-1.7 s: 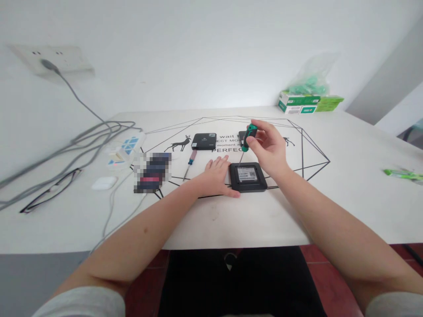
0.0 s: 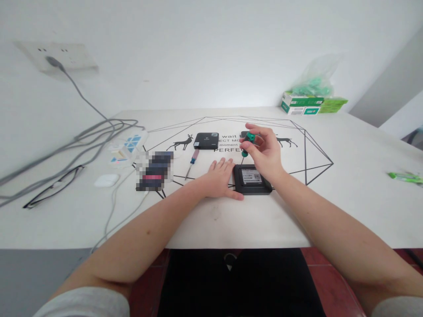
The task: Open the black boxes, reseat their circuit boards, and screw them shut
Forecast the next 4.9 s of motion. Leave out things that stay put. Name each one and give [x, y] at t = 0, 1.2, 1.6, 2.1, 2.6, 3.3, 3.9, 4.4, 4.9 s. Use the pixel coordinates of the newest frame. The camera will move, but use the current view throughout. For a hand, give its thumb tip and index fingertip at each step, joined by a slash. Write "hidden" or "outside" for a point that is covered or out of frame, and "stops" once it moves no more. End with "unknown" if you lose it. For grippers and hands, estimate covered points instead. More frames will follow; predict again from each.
green-handled screwdriver: [247, 145] [244, 145] [244, 146] [244, 145] [247, 145] [246, 145] [268, 135] [272, 150] [274, 161]
black plastic box: [252, 179] [252, 178] [252, 179] [252, 178] [252, 178] [252, 179] [252, 179] [241, 155] [234, 146]
left hand: [246, 201]/[235, 162] [246, 200]/[236, 161] [245, 200]/[235, 162] [245, 200]/[235, 163] [245, 199]/[235, 162] [245, 200]/[236, 162] [250, 197]/[247, 162] [242, 169]/[234, 148] [239, 171]/[227, 141]
right hand: [244, 144]/[249, 133] [249, 136]/[245, 133] [239, 143]/[245, 135] [250, 137]/[246, 134] [238, 144]/[248, 136] [238, 144]/[244, 133] [264, 127]/[265, 121] [262, 155]/[264, 151] [229, 157]/[231, 141]

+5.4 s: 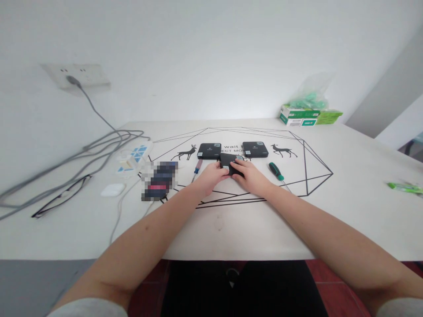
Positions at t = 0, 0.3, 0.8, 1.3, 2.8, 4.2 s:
green-handled screwdriver: [276, 173] [276, 173] [276, 173] [276, 173] [276, 173] [258, 151]
black plastic box: [231, 164] [233, 162] [230, 155] [230, 151] [234, 151] [234, 151]
black plastic box: [254, 149] [254, 149] [254, 149] [254, 149] [237, 164] [247, 186]
left hand: [233, 170]/[234, 165] [227, 170]/[227, 167] [227, 176]/[224, 164] [228, 178]/[220, 166] [238, 183]/[225, 151] [242, 205]/[246, 173]
right hand: [233, 175]/[229, 163] [240, 171]/[233, 163] [238, 162]/[231, 158] [236, 156]/[230, 152] [246, 155]/[236, 152] [250, 151]/[253, 137]

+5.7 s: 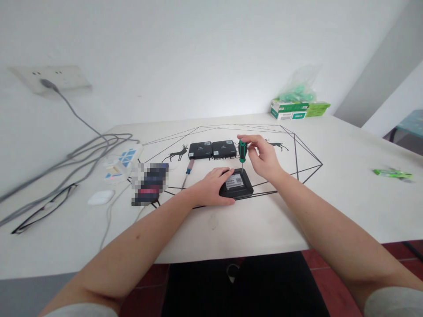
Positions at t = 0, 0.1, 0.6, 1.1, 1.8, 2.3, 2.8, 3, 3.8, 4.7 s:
black plastic box: [237, 184] [237, 183] [237, 184] [237, 184] [237, 183] [237, 183] [237, 183] [237, 183] [236, 183] [246, 188]
left hand: [234, 203]/[235, 170] [234, 203]/[235, 170] [234, 203]/[235, 170] [235, 203]/[236, 171] [235, 203]/[236, 170] [235, 203]/[236, 170] [235, 202]/[236, 170] [235, 203]/[235, 170] [227, 175]/[226, 179] [236, 208]/[235, 175]
right hand: [249, 147]/[242, 143] [247, 147]/[244, 144] [245, 153]/[243, 142] [252, 147]/[238, 142] [241, 153]/[245, 137] [252, 148]/[239, 141] [238, 153]/[241, 138] [240, 151]/[243, 136] [242, 149]/[252, 134] [239, 152]/[245, 137]

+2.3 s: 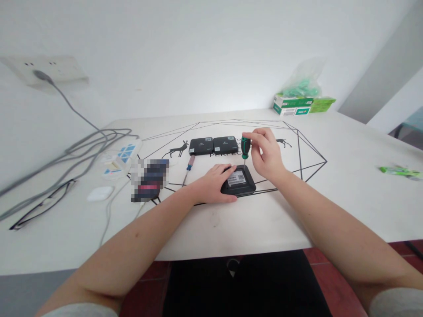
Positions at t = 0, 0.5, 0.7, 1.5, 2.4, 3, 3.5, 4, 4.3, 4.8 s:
black plastic box: [239, 180] [238, 179] [239, 180] [238, 180] [247, 185] stops
left hand: [236, 200]/[237, 167] [236, 199]/[237, 167] [236, 200]/[237, 167] [228, 172]/[227, 175] [238, 205]/[237, 172] [242, 208]/[237, 169] stops
right hand: [255, 144]/[241, 137] [241, 149]/[244, 133] [243, 147]/[245, 131] [244, 145]/[256, 130] [241, 148]/[248, 133] [241, 155]/[237, 134] [239, 154]/[238, 140] [245, 148]/[239, 140] [236, 156]/[243, 143] [248, 150]/[240, 137]

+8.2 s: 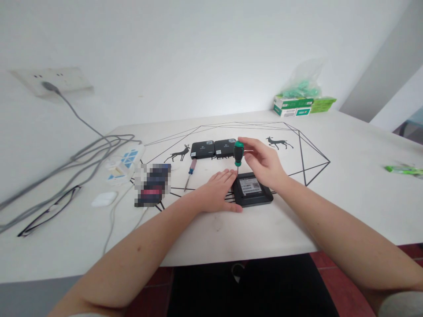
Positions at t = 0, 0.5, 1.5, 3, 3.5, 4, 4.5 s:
right hand: [243, 157]/[236, 141] [240, 157]/[238, 140] [243, 157]/[235, 137] [237, 150]/[237, 146] [246, 146]/[235, 146] [236, 153]/[239, 147] [237, 155]/[239, 151]

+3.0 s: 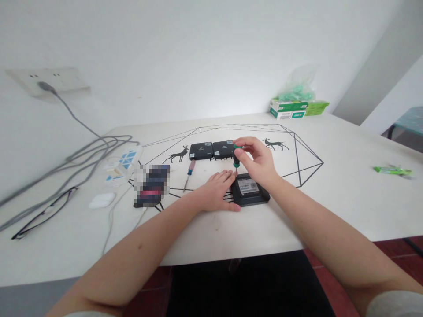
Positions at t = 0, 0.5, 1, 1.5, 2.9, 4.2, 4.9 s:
right hand: [236, 151]/[235, 147] [244, 148]/[233, 148] [235, 154]/[238, 148] [235, 156]/[237, 152] [234, 157]/[234, 146] [232, 155]/[236, 147] [241, 149]/[238, 138]

